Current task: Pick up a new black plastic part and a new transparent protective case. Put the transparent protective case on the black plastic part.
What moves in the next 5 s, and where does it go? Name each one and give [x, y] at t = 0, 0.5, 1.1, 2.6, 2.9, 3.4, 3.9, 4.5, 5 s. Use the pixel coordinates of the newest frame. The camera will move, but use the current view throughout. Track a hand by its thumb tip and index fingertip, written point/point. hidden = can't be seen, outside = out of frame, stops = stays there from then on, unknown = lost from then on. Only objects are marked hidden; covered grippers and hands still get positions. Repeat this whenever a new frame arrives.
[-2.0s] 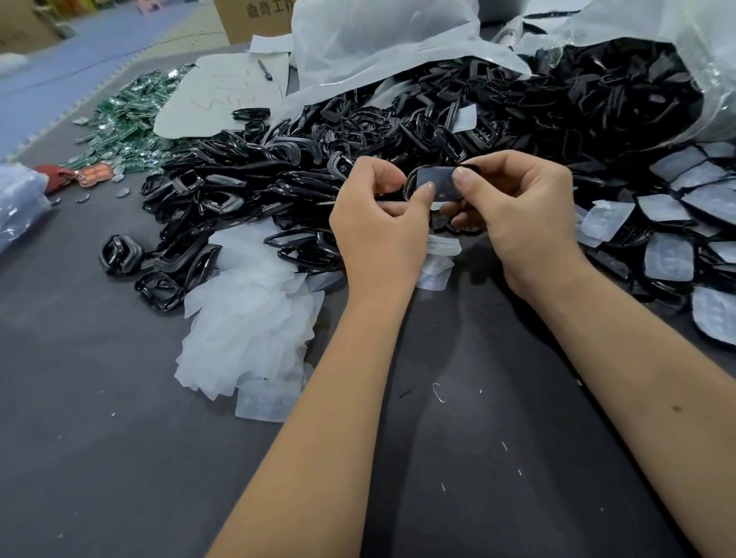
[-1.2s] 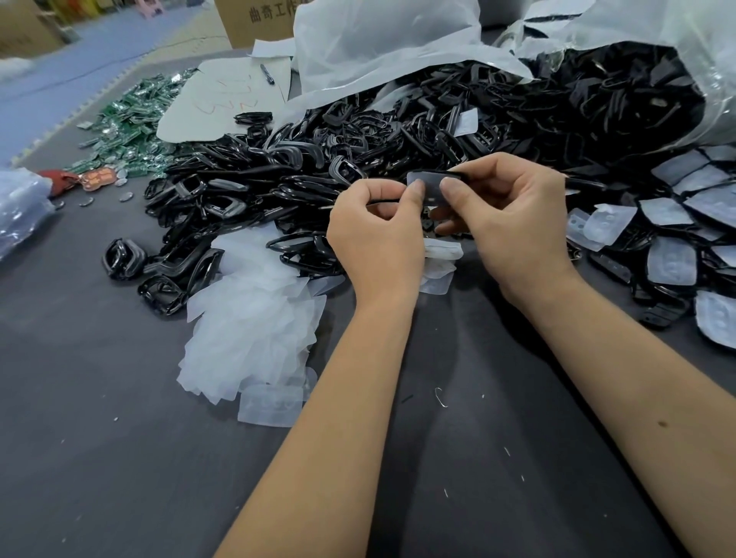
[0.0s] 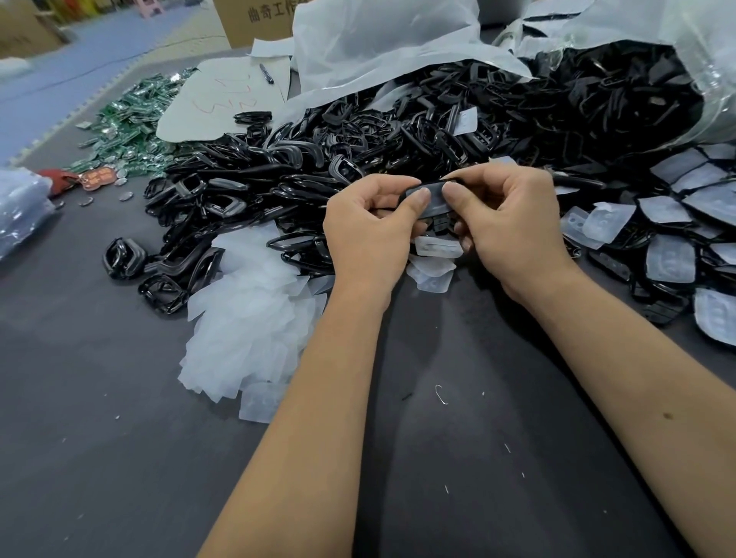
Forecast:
black plastic key-fob shell: [429, 200] [449, 183] [433, 179] [418, 186] [426, 178] [428, 186] [425, 196] [442, 184] [438, 184]
translucent silicone cover: [431, 200] [451, 179] hidden hidden hidden hidden [427, 194] [444, 184] [435, 184]
left hand: [417, 199]/[416, 190] [434, 207]/[436, 163] [422, 189]/[431, 186] [412, 189]/[420, 186] [407, 184]/[415, 176] [380, 165]/[410, 180] [417, 202]/[421, 185] [412, 188]/[399, 199] [415, 186]/[401, 188]
right hand: [446, 185]/[442, 185] [457, 187]/[474, 177] [453, 170]/[442, 182] [437, 202]/[437, 181] [445, 196]/[447, 178] [449, 199]/[447, 180] [473, 169]/[449, 178] [464, 173]/[465, 178] [454, 175]/[457, 179]

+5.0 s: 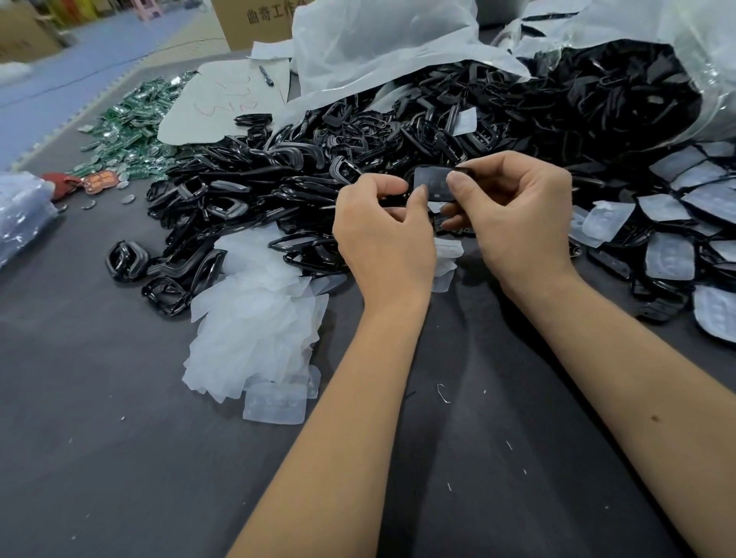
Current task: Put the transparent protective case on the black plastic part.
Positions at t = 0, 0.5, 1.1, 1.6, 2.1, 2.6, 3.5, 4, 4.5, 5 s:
black plastic key-fob shell: [438, 184] [434, 186] [436, 192] [433, 198] [434, 200] [430, 201] [431, 197] [432, 203] [468, 216] [461, 210]
translucent silicone cover: [436, 184] [431, 186] [436, 190] [435, 198] [435, 200] [430, 200] [433, 196] [435, 203] [470, 212] hidden
left hand: [415, 187]/[402, 189] [412, 185]/[407, 195] [416, 190]/[404, 190] [421, 198]/[416, 189] [422, 207]/[422, 190] [403, 198]/[409, 190] [416, 195]/[409, 190] [418, 199]/[413, 186] [416, 227]/[451, 175] [451, 222]/[460, 200]
right hand: [455, 175]/[457, 179] [446, 179]/[452, 179] [451, 183]/[452, 183] [467, 182]/[444, 182] [455, 190]/[440, 180] [417, 221]/[433, 189] [423, 222]/[437, 180] [423, 223]/[439, 187] [463, 234]/[478, 202] [489, 193]/[476, 208]

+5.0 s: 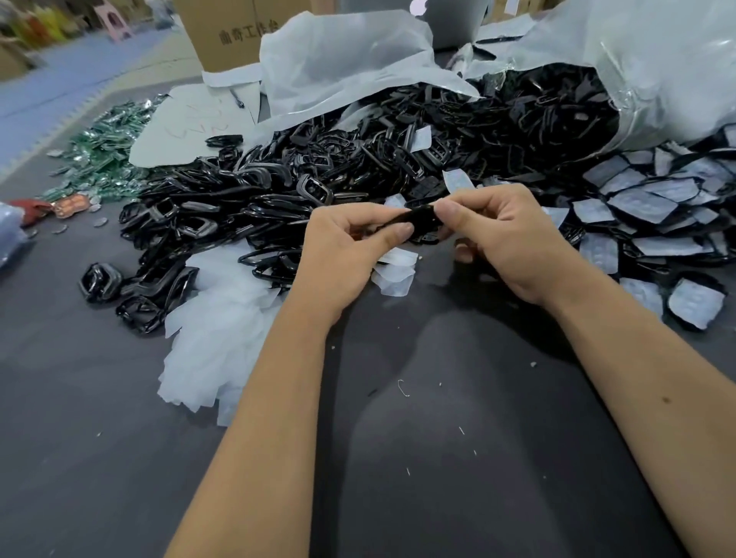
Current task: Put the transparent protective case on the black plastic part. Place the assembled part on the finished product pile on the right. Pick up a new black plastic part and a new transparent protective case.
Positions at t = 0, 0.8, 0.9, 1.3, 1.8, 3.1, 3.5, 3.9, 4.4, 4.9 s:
black plastic key-fob shell: [414, 221] [403, 211] [400, 209] [383, 226] [402, 231] hidden hidden hidden hidden hidden
translucent silicone cover: hidden hidden hidden [382, 223] [402, 231] hidden hidden hidden hidden hidden
glossy black plastic frame: hidden hidden hidden hidden hidden hidden hidden hidden [359, 204] [377, 206]
left hand: [406, 232]/[412, 212] [377, 195]/[386, 203] [365, 191]/[384, 203] [372, 210]/[368, 224] [393, 216]/[381, 222] [462, 187]/[461, 194] [359, 258]/[384, 230] [361, 224]/[360, 233] [352, 213]/[351, 199] [346, 232]/[365, 191]
right hand: [438, 205]/[427, 219] [430, 207]/[419, 208] [431, 202]/[421, 204] [402, 214]/[396, 208] [396, 246]/[407, 213] [493, 198]/[493, 182] [451, 195]/[441, 186] [414, 205]/[406, 199] [408, 204]/[412, 196] [406, 202]/[405, 192]

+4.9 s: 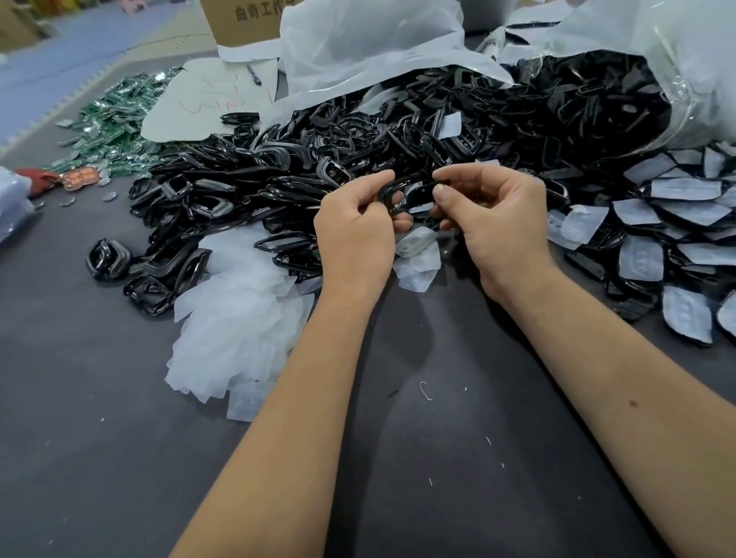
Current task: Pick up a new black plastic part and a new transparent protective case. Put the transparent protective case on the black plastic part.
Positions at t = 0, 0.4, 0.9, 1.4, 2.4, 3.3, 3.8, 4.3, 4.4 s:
glossy black plastic frame: [403, 194] [406, 201] [410, 196] [358, 185] [367, 188] [391, 189] [400, 204] [413, 204] [413, 204]
black plastic button insert: [423, 192] [414, 202] [416, 197] [362, 185] [372, 187] [396, 187] hidden hidden hidden
translucent silicone cover: [416, 242] [416, 242] [416, 242] [416, 242] hidden [430, 177] [424, 196] [421, 202] [420, 202]
left hand: [368, 220]/[390, 178] [380, 207]/[403, 184] [401, 204]/[407, 187] [349, 187]/[351, 172] [359, 191]/[365, 170] [381, 191]/[388, 170] [384, 216]/[412, 178] [397, 216]/[414, 180] [397, 215]/[414, 179]
right hand: [435, 191]/[435, 180] [426, 194]/[437, 195] [422, 200]/[430, 196] [376, 256]/[414, 237] [426, 222]/[421, 163] [438, 176]/[435, 173] [427, 189]/[434, 185] [423, 192]/[432, 198] [421, 192]/[431, 197]

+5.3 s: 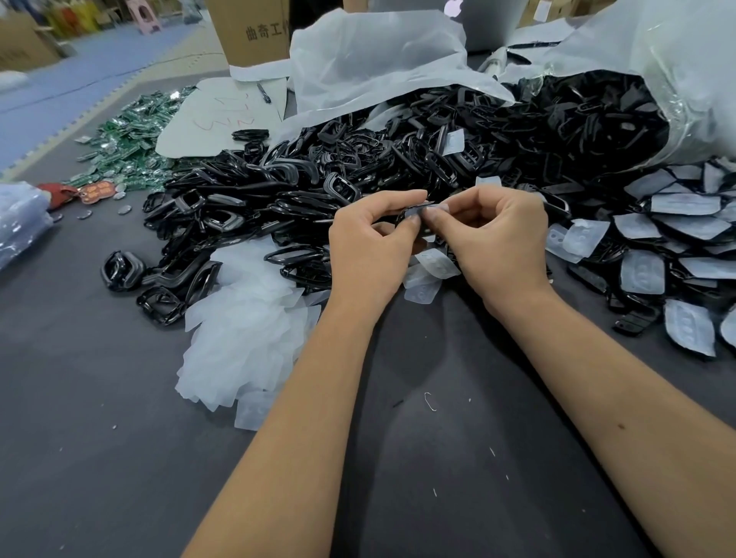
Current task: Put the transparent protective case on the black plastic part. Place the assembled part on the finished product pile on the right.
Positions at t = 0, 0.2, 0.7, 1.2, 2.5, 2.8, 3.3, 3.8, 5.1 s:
glossy black plastic frame: [416, 214] [416, 213] [420, 214] [417, 219] [426, 213] [422, 216] [409, 216] [406, 214] [407, 195]
left hand: [411, 221]/[424, 195] [410, 220]/[422, 200] [407, 216]/[419, 198] [402, 219]/[417, 200] [408, 213]/[420, 194] [419, 218]/[421, 198] [406, 217]/[410, 199] [402, 218]/[404, 197] [390, 193]/[403, 193]
right hand: [424, 207]/[435, 213] [426, 205]/[442, 211] [420, 206]/[445, 213] [429, 203]/[444, 214] [438, 210]/[433, 203] [436, 206]/[433, 207] [427, 204]/[428, 215] [463, 203]/[441, 177] [430, 215]/[426, 192]

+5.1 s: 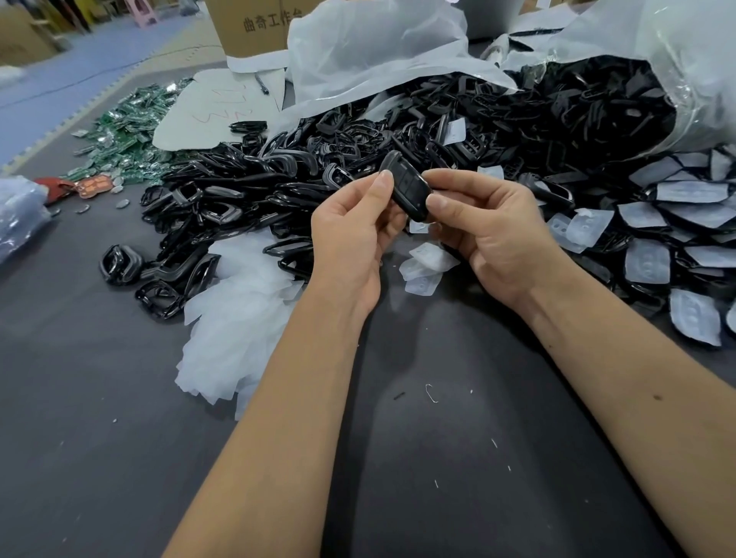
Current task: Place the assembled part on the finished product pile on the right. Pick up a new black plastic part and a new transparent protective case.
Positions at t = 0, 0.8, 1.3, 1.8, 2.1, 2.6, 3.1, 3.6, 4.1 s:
glossy black plastic frame: [407, 185] [560, 172] hidden hidden hidden hidden hidden hidden hidden
glossy black plastic frame: hidden [538, 241] [538, 241] [493, 223] [465, 211] [397, 188] [400, 189] [401, 190] [412, 191]
black plastic button insert: hidden hidden hidden hidden hidden [459, 231] [430, 192] stops
left hand: [389, 183]/[402, 183] [539, 184]/[554, 175] [697, 193]/[665, 211] [412, 209]/[417, 222] [480, 243]/[471, 189] [379, 208]/[385, 190] [388, 211]/[390, 181] [389, 210]/[392, 176] [387, 210]/[398, 181]
right hand: [430, 205]/[426, 182] [613, 196]/[562, 178] [735, 172]/[669, 176] [513, 246]/[501, 227] [455, 189]/[466, 162] [447, 242]/[446, 232] [433, 209]/[427, 181] [427, 212]/[425, 178] [429, 189]/[440, 187]

